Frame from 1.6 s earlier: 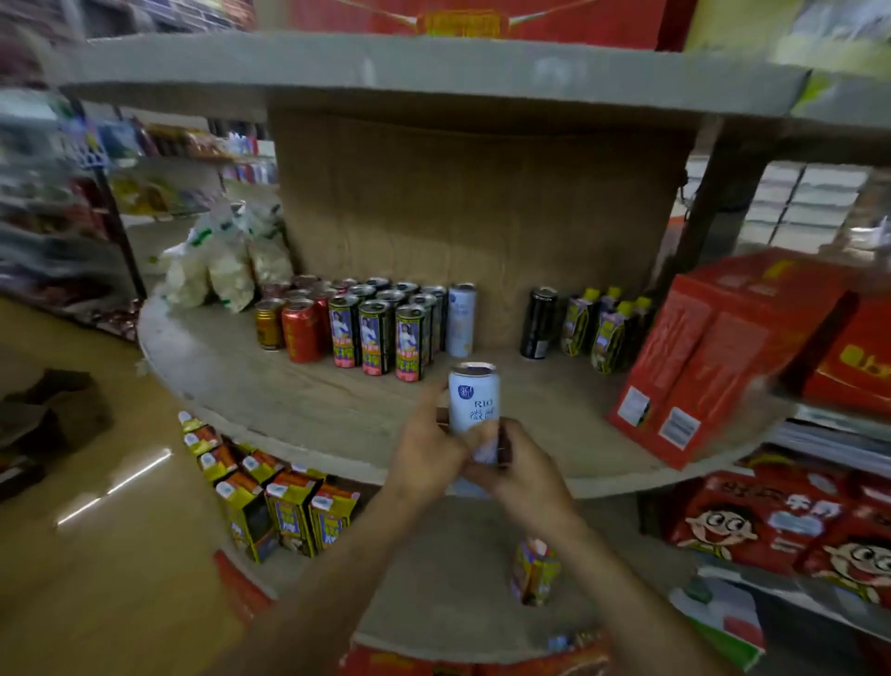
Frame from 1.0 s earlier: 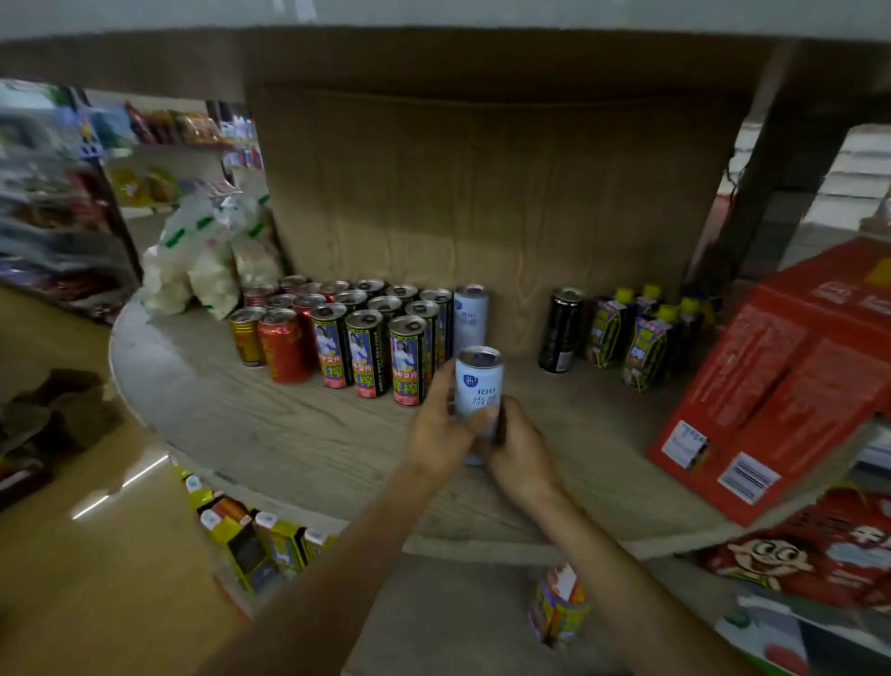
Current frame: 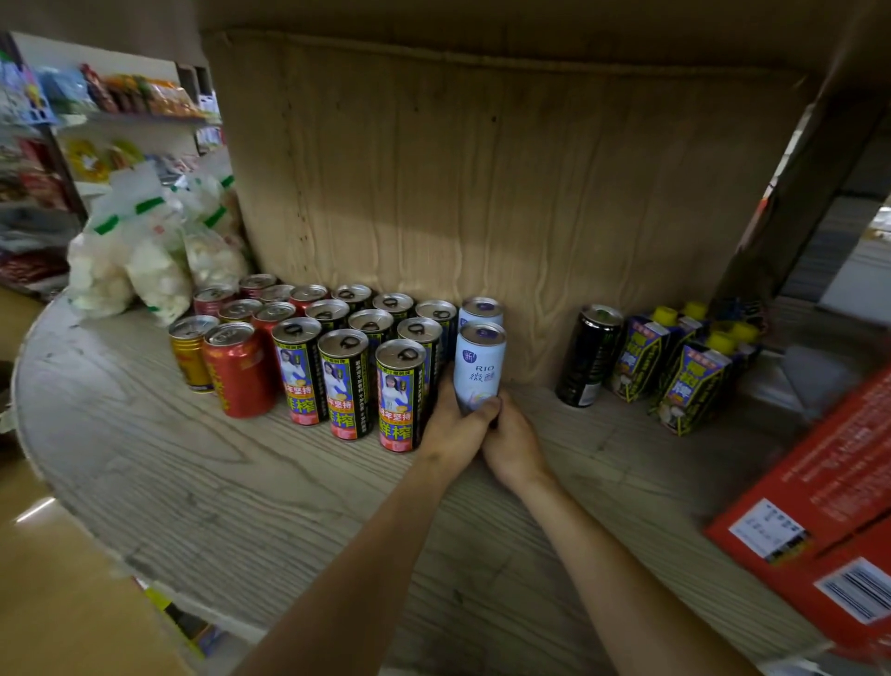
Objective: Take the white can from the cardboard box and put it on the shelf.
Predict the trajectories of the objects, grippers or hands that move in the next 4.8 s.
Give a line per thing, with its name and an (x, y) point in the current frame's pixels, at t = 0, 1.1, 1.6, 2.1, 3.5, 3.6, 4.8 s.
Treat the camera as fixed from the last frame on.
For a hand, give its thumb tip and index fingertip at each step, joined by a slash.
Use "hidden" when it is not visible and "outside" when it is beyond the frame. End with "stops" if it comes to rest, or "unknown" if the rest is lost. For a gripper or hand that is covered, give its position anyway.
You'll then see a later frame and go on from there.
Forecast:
pale blue-white RIO can: (479, 367) (479, 364) (479, 369) (478, 374) (483, 392) (483, 392) hidden
left hand: (493, 403)/(462, 363) (493, 400)/(461, 364) (493, 406)/(455, 371) (492, 431)/(454, 394) (483, 475)/(442, 427) (474, 528)/(438, 466) outside
right hand: (468, 409)/(472, 393) (470, 408)/(478, 390) (460, 417)/(474, 398) (476, 418)/(480, 403) (477, 484)/(484, 454) (468, 537)/(471, 503) outside

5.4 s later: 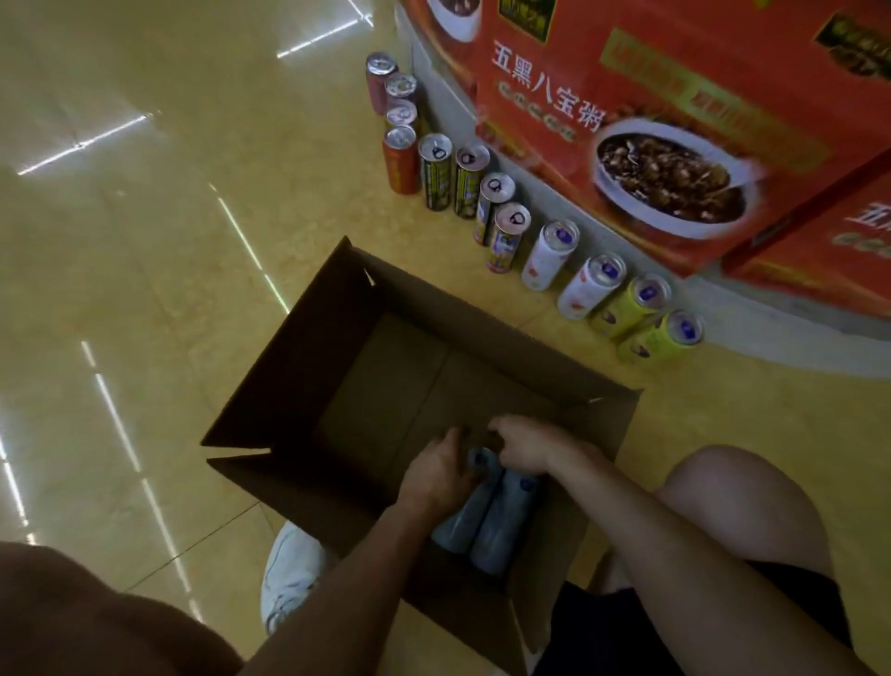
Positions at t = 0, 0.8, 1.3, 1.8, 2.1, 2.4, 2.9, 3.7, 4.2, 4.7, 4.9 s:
pale blue-white RIO can: (469, 502) (454, 460) (436, 386) (445, 356) (458, 323) (501, 278) (716, 9) hidden hidden hidden hidden
left hand: (484, 464)/(463, 427) (470, 449)/(446, 414) (454, 366)/(414, 323) (472, 367)/(422, 276) (483, 336)/(441, 258) (518, 305)/(495, 233) unknown
right hand: (503, 450)/(493, 425) (498, 442)/(485, 401) (423, 426)/(430, 368) (422, 396)/(440, 346) (439, 366)/(449, 310) (479, 342)/(490, 272) unknown

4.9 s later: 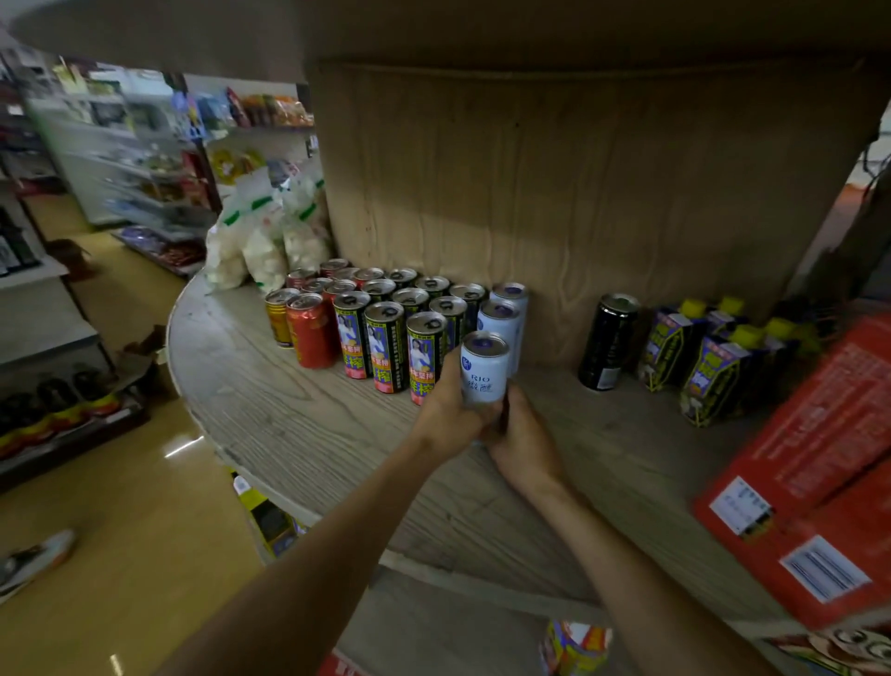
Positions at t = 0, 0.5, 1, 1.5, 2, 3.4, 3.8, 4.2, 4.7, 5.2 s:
left hand: (501, 413)/(474, 358) (510, 392)/(475, 339) (494, 414)/(464, 364) outside/(333, 631) outside outside outside outside outside outside
right hand: (469, 428)/(485, 387) (478, 413)/(498, 394) (477, 425)/(496, 405) outside/(391, 641) outside outside outside outside outside outside

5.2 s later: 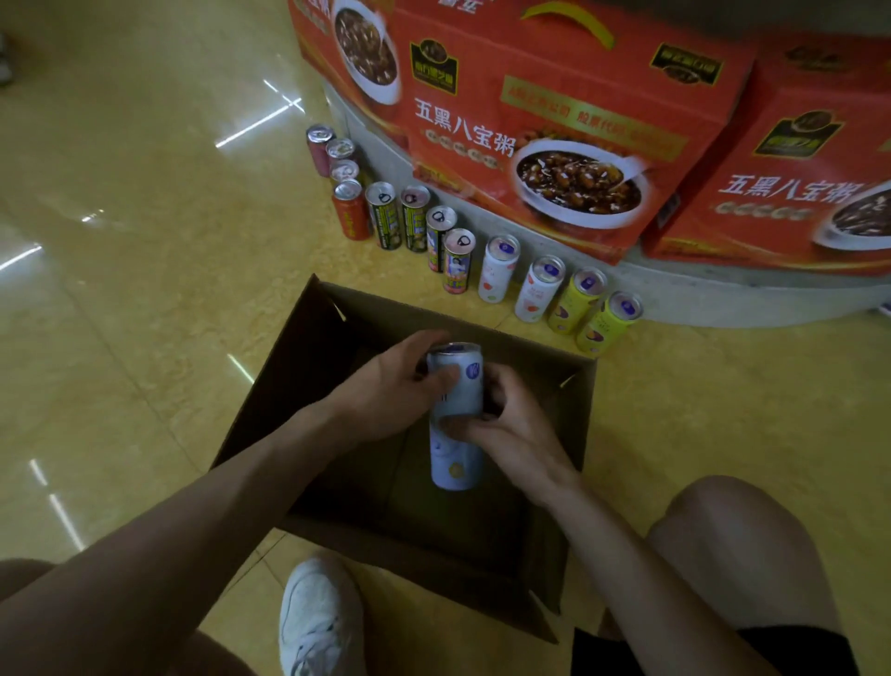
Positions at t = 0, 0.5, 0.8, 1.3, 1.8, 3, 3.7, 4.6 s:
pale blue-white RIO can: (455, 415) (483, 393) (480, 380) (467, 349) (486, 299) hidden hidden hidden
left hand: (454, 365)/(451, 330) (472, 345)/(464, 321) (475, 336)/(472, 296) (494, 373)/(466, 312) (528, 387)/(484, 343) unknown
right hand: (438, 420)/(467, 365) (451, 407)/(468, 357) (454, 417)/(463, 370) (448, 406)/(468, 367) (449, 422)/(477, 404) unknown

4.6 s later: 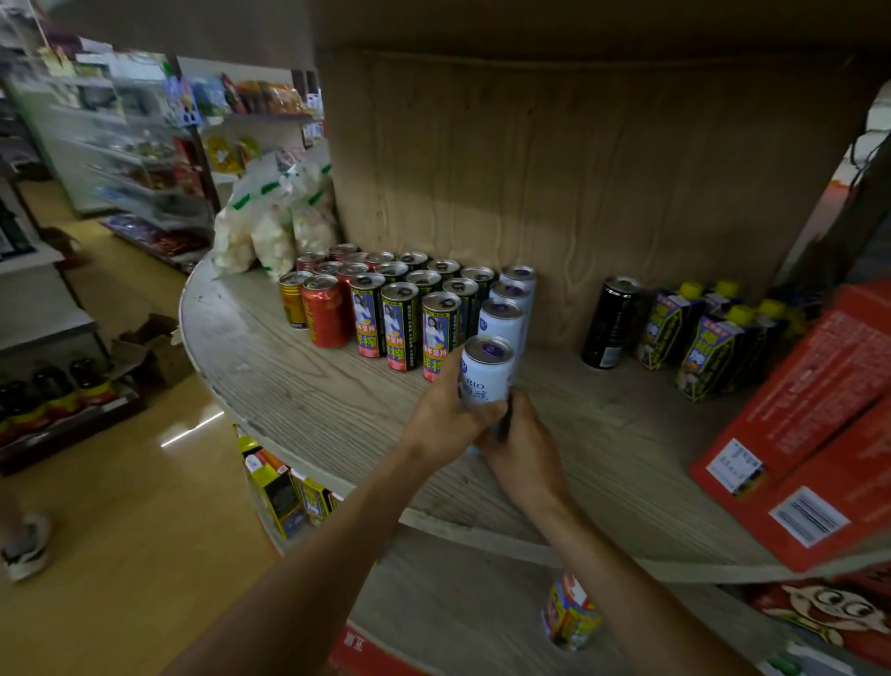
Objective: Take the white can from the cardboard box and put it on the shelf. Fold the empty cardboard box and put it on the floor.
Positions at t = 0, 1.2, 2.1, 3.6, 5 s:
pale blue-white RIO can: (484, 389) (486, 373) (449, 460) hidden hidden
left hand: (499, 409)/(481, 351) (488, 411)/(470, 354) outside outside outside
right hand: (474, 424)/(494, 397) (475, 426)/(504, 398) outside outside outside

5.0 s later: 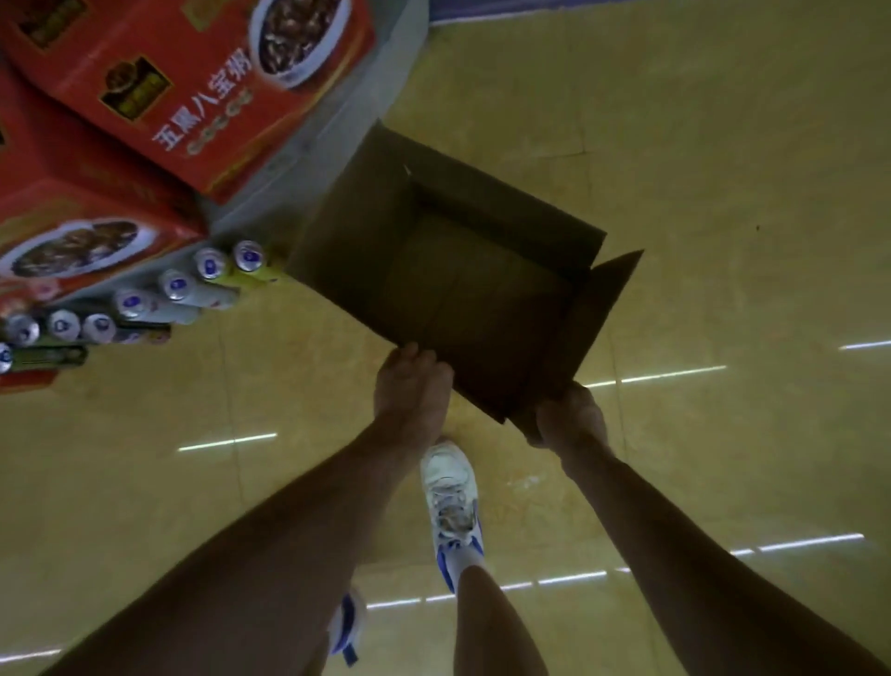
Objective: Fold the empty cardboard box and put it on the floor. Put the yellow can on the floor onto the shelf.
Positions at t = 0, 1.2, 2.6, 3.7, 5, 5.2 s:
open brown cardboard box: (459, 286) (451, 139) (404, 191) stops
yellow RIO can: (260, 262) (260, 262) (260, 262) (223, 257) (130, 248) (138, 243)
left hand: (437, 382)/(449, 367) (423, 290)/(438, 267) (230, 309)/(190, 272) (245, 289)/(218, 262) (151, 285)/(142, 256) (150, 282)/(147, 264)
right hand: (535, 394)/(532, 401) (441, 280)/(436, 275) (263, 301)/(274, 249) (187, 277)/(176, 228) (83, 263)/(78, 241) (85, 257)/(85, 236)

